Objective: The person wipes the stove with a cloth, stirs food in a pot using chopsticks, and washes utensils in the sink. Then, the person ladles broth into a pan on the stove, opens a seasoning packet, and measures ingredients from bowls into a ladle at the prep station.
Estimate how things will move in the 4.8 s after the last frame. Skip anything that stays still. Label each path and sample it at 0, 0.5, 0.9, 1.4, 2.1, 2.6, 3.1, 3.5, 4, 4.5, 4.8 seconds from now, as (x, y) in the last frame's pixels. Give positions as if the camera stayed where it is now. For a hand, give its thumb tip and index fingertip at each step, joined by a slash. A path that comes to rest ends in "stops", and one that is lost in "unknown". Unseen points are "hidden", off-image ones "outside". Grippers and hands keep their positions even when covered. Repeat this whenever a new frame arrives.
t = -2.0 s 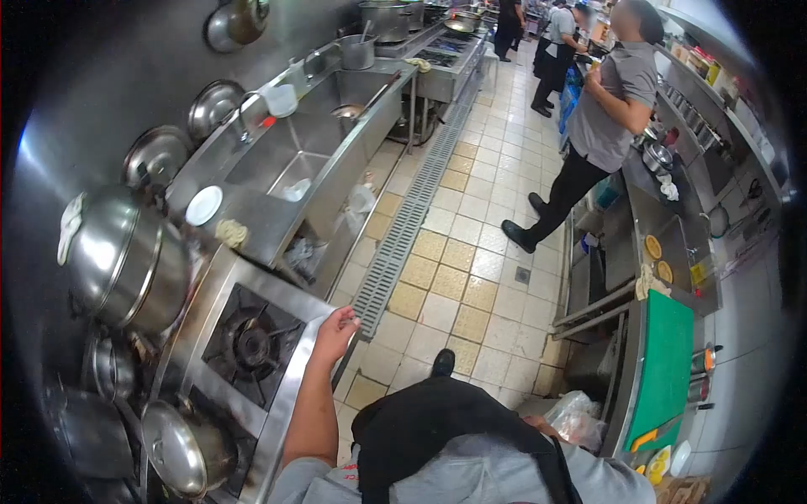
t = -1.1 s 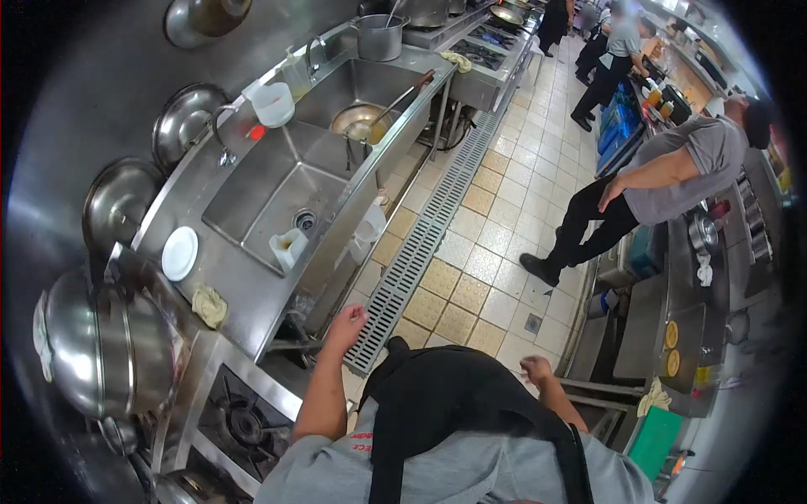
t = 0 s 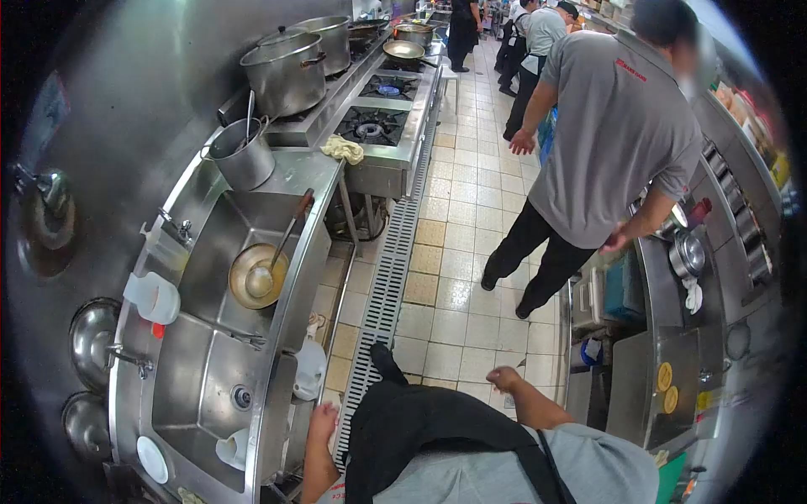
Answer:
pale yellow cloth: (342, 149) (342, 149) (342, 149) (342, 149) (337, 146) (317, 166) (278, 187) (314, 204) (284, 201) (305, 173) (305, 173)
metal ladle with dark wooden handle: (282, 243) (282, 243) (285, 241) (283, 247) (271, 282) stops
left hand: (337, 410)/(334, 406) (338, 230)/(332, 219) (320, 207)/(305, 198) (320, 195)/(307, 190) (350, 156)/(350, 149) (326, 162)/(313, 161) (298, 168)/(284, 166) (327, 200)/(319, 203) (281, 175)/(277, 178) (337, 168)/(331, 166) (387, 162)/(387, 160)
right hand: (486, 378)/(490, 379) (518, 366)/(515, 369) (507, 317)/(508, 323) (473, 233)/(474, 238) (530, 251)/(530, 257) (590, 258)/(578, 259) (473, 228)/(475, 232) (489, 271)/(489, 275) (481, 247)/(482, 250) (490, 269)/(486, 272) (488, 280)/(486, 280)

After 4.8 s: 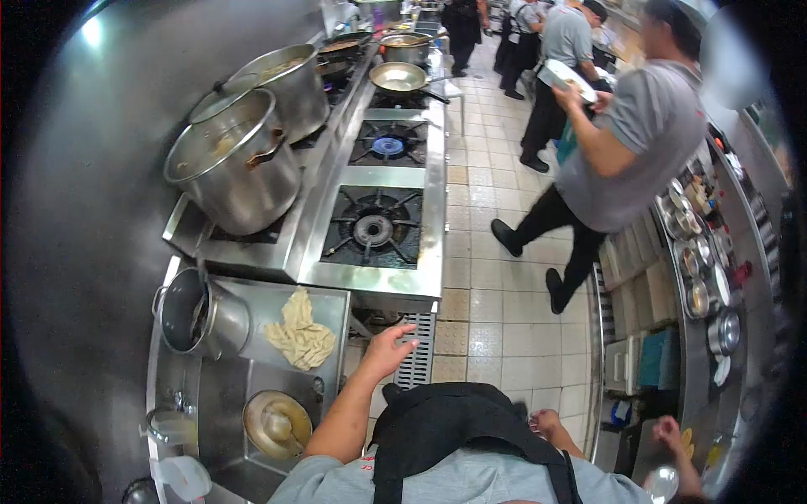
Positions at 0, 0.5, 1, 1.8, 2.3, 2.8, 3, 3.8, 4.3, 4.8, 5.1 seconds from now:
left hand: (416, 342)/(412, 327) (483, 322)/(478, 313) (480, 268)/(478, 262) (527, 266)/(521, 262) (496, 204)/(489, 204) (458, 243)/(451, 245) (475, 244)/(471, 243) (461, 181)/(457, 188) (498, 189)/(497, 195) (485, 149)/(483, 158) (485, 153)/(482, 162)
right hand: (532, 415)/(530, 418) (647, 346)/(634, 327) (672, 278)/(633, 258) (620, 258)/(610, 255) (590, 290)/(592, 293) (583, 225)/(583, 224) (558, 165)/(558, 168) (467, 87)/(466, 88) (450, 79)/(450, 83) (444, 80)/(441, 83) (444, 80)/(442, 80)

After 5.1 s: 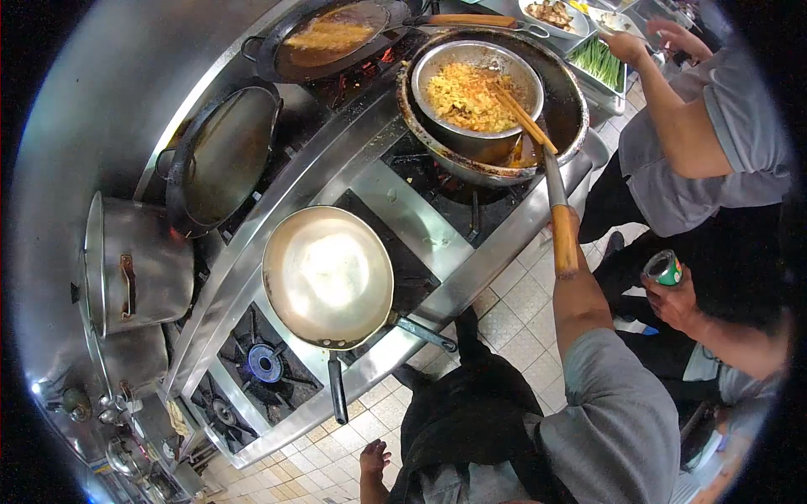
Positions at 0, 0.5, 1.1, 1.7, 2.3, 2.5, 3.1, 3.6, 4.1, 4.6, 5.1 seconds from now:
mesh skimmer with wooden handle: (406, 23) (406, 23) (406, 23) (406, 23) (386, 35) (408, 10) (412, 18) (367, 21) outside (393, 19) (376, 17)
bunch of fried spring rolls: (330, 35) (330, 35) (330, 35) (330, 35) (328, 34) (333, 34) (323, 36) (313, 26) (317, 31) stops
left hand: (385, 446)/(381, 440) (395, 446)/(391, 440) (397, 449)/(394, 444) (460, 429)/(456, 425) (443, 426)/(439, 423) (460, 425)/(457, 423) (449, 417)/(444, 415) (459, 419)/(458, 417) (457, 416)/(452, 414) (454, 414)/(449, 413) (464, 418)/(459, 415)
right hand: (555, 211)/(553, 207) (550, 214)/(554, 201) (629, 220)/(625, 217) (550, 4)/(536, 9) (446, 53)/(448, 59) (478, 61)/(461, 49) (475, 59)/(473, 60) (432, 76)/(423, 68) (502, 70)/(483, 30) (442, 62)/(434, 55) (464, 83)/(439, 47)

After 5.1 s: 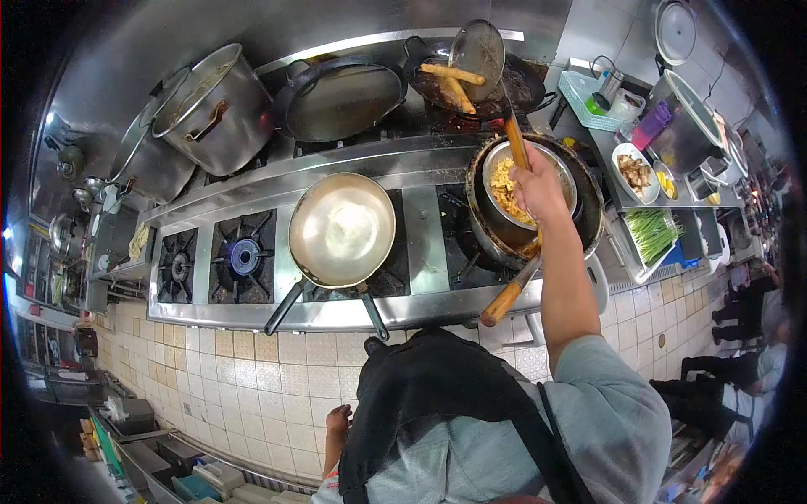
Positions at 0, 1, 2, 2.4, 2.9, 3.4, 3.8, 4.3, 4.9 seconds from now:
mesh skimmer with wooden handle: (501, 93) (503, 93) (637, 233) (619, 246) (629, 195) (557, 99) (528, 106) (516, 117) (512, 116)
large metal utensil with thick wooden handle: (508, 295) (508, 295) (508, 295) (517, 289) (467, 257) stops
bunch of fried spring rolls: (454, 84) (467, 93) (467, 93) (467, 93) (467, 93) (467, 93) (466, 82) stops
left hand: (351, 407)/(349, 405) (349, 408)/(345, 407) (336, 407)/(335, 404) (340, 417)/(339, 413) (345, 434)/(343, 430) (386, 418)/(384, 414) (388, 424)/(386, 422) (391, 412)/(385, 409) (392, 409)/(385, 405)
right hand: (513, 171)/(517, 141) (513, 124)/(516, 126) (613, 332)/(637, 295) (585, 371)/(610, 341) (599, 333)/(622, 293) (578, 167)/(584, 143) (566, 148)/(565, 148) (559, 152)/(559, 159) (588, 154)/(576, 146)

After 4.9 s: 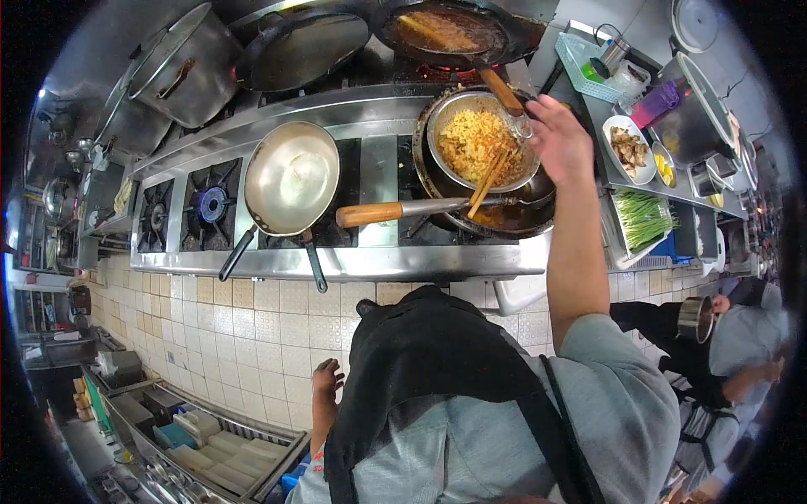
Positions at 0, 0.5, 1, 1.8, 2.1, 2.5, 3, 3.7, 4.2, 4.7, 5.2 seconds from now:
left hand: (338, 363)/(334, 358) (321, 350)/(321, 347) (295, 335)/(296, 334) (307, 333)/(308, 331) (317, 341)/(317, 340) (327, 346)/(326, 345) (344, 375)/(342, 373) (325, 362)/(324, 362) (302, 356)/(301, 354) (307, 380)/(308, 379) (310, 368)/(312, 366)
right hand: (554, 108)/(543, 99) (623, 245)/(608, 241) (467, 366)/(469, 373) (530, 282)/(523, 295) (549, 210)/(532, 209) (531, 87)/(506, 97) (505, 93)/(493, 93) (615, 247)/(612, 238) (472, 398)/(471, 396) (474, 363)/(474, 360) (486, 387)/(488, 385)

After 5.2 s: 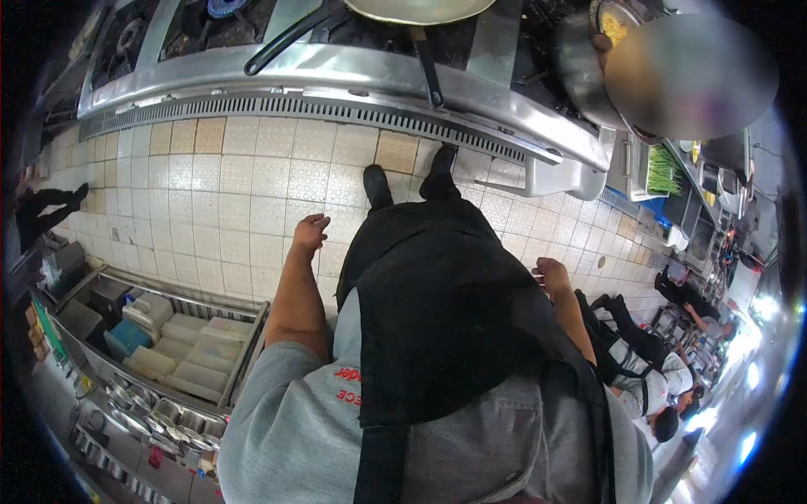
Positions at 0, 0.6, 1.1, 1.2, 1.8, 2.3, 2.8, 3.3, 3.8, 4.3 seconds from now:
mesh skimmer with wooden handle: hidden (655, 6) (655, 6) (655, 6) (655, 6) (655, 6) (655, 6) (655, 6) outside (681, 15)
left hand: (328, 220)/(324, 217) (328, 206)/(322, 203) (379, 249)/(378, 249) (388, 255)/(388, 254) (392, 260)/(391, 260) (330, 244)/(326, 243) (329, 200)/(323, 199) (386, 209)/(381, 206) (379, 214)/(370, 210) (371, 228)/(364, 221)
right hand: (540, 262)/(536, 261) (530, 251)/(526, 249) (542, 252)/(540, 248) (552, 242)/(549, 238) (565, 218)/(561, 213) (557, 203)/(553, 200) (665, 155)/(659, 151) (697, 97)/(682, 81) (685, 39)/(675, 35) (684, 60)/(681, 53)

